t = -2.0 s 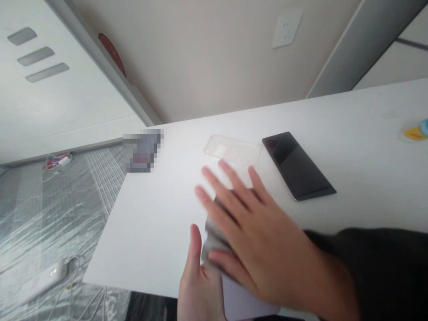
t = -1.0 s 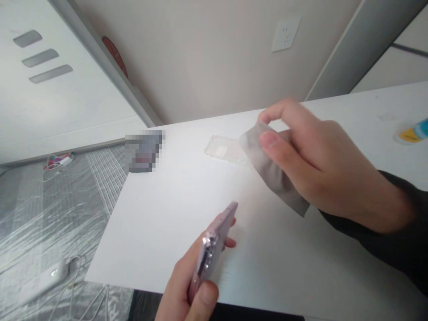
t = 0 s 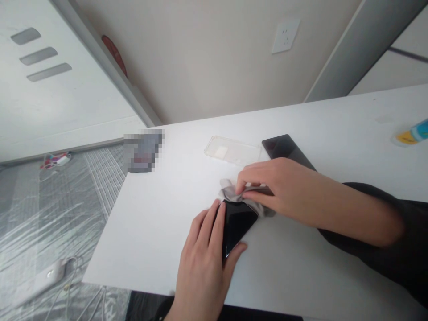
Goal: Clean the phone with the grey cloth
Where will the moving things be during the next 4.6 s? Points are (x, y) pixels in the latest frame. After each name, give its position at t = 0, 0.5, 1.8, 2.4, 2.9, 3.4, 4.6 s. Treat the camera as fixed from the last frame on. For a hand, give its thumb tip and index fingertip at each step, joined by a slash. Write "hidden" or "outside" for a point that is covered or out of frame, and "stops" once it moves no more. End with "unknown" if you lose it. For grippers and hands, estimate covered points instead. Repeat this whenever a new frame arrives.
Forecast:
lilac smartphone: (229, 227) (223, 237) (210, 219) (214, 223) (213, 221) (214, 229) (210, 221)
grey cloth: (246, 196) hidden (214, 235) (217, 219) (220, 184) (214, 195) (206, 194)
left hand: (241, 241)/(226, 203) (215, 262)/(190, 214) (211, 256)/(172, 221) (216, 260)/(176, 221) (218, 259)/(178, 219) (211, 261)/(184, 219) (213, 254)/(171, 219)

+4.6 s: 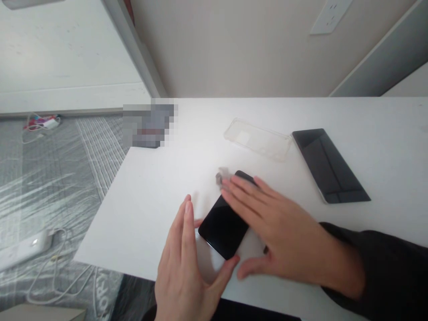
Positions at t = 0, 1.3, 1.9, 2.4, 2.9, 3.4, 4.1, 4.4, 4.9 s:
grey cloth: (226, 181) (235, 176) (229, 176) (208, 225) (224, 176) (209, 211) (224, 185) (224, 199) (218, 219)
left hand: (228, 248)/(189, 205) (230, 248)/(198, 203) (230, 247)/(198, 203) (227, 246)/(198, 203) (229, 246)/(198, 201) (227, 245)/(198, 201) (228, 244)/(196, 197) (227, 245)/(198, 198) (226, 244)/(202, 200)
right hand: (228, 296)/(214, 206) (235, 270)/(219, 199) (234, 279)/(214, 209) (234, 296)/(209, 221) (230, 280)/(210, 210) (236, 285)/(210, 222) (240, 273)/(216, 212) (250, 285)/(222, 217) (251, 293)/(222, 216)

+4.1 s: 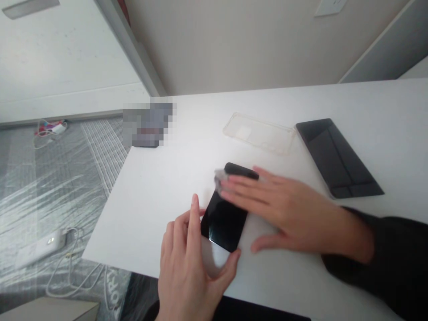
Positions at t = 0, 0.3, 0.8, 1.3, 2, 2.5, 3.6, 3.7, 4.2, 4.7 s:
lilac smartphone: (230, 205) (230, 206) (231, 204) (230, 203) (230, 204) (229, 205) (231, 203) (229, 205) (232, 204) (242, 208)
grey cloth: (223, 183) (224, 197) (218, 217) (238, 167) (212, 204) (231, 168) (220, 213) (227, 180) (221, 215) (246, 167)
right hand: (241, 272)/(216, 210) (252, 283)/(222, 215) (252, 292)/(222, 214) (239, 271)/(218, 204) (239, 283)/(212, 214) (237, 272)/(213, 206) (245, 304)/(217, 213) (240, 285)/(218, 207) (242, 287)/(216, 211) (239, 269)/(221, 195)

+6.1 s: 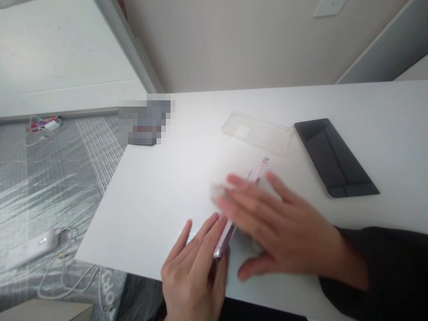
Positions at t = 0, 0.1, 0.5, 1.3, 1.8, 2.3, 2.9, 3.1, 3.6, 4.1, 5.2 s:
lilac smartphone: (241, 208) (240, 206) (236, 213) (235, 214) (234, 213) (232, 212) (233, 213) (232, 211) (233, 208) (232, 213) (224, 219)
grey cloth: (224, 193) (252, 162) (247, 173) (254, 190) (259, 202) (248, 232) (249, 223) (249, 220) (250, 214) hidden (251, 195)
left hand: (214, 247)/(227, 233) (213, 245)/(225, 224) (217, 243)/(226, 227) (217, 243)/(224, 229) (217, 241)/(224, 228) (218, 242)/(224, 230) (218, 244)/(225, 237) (218, 242)/(224, 235) (217, 241)/(224, 231) (217, 243)/(225, 233) (210, 247)/(218, 238)
right hand: (232, 293)/(209, 210) (230, 271)/(219, 187) (230, 263)/(217, 190) (232, 277)/(210, 197) (230, 262)/(217, 182) (231, 274)/(212, 194) (227, 280)/(208, 207) (226, 267)/(213, 196) (228, 272)/(212, 200) (223, 270)/(212, 201) (230, 235)/(222, 168)

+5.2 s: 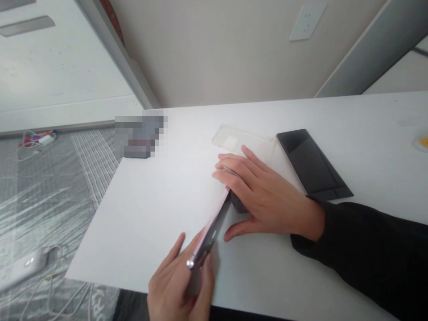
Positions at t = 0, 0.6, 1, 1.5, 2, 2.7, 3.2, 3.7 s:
lilac smartphone: (214, 226) (205, 229) (206, 228) (208, 228) (211, 231) (212, 233) (211, 235) (214, 240)
grey cloth: (237, 201) (245, 216) (243, 217) (243, 216) (246, 219) (246, 220) (246, 221) (250, 222)
left hand: (202, 255)/(210, 245) (183, 258)/(187, 244) (197, 256)/(189, 237) (199, 256)/(192, 234) (203, 253)/(176, 219) (204, 259)/(173, 216) (184, 243)/(183, 218) (215, 267)/(184, 220)
right hand: (219, 240)/(211, 177) (226, 237)/(212, 201) (225, 240)/(210, 202) (227, 249)/(207, 201) (232, 238)/(209, 210) (231, 246)/(210, 212) (233, 257)/(207, 212) (231, 240)/(210, 214)

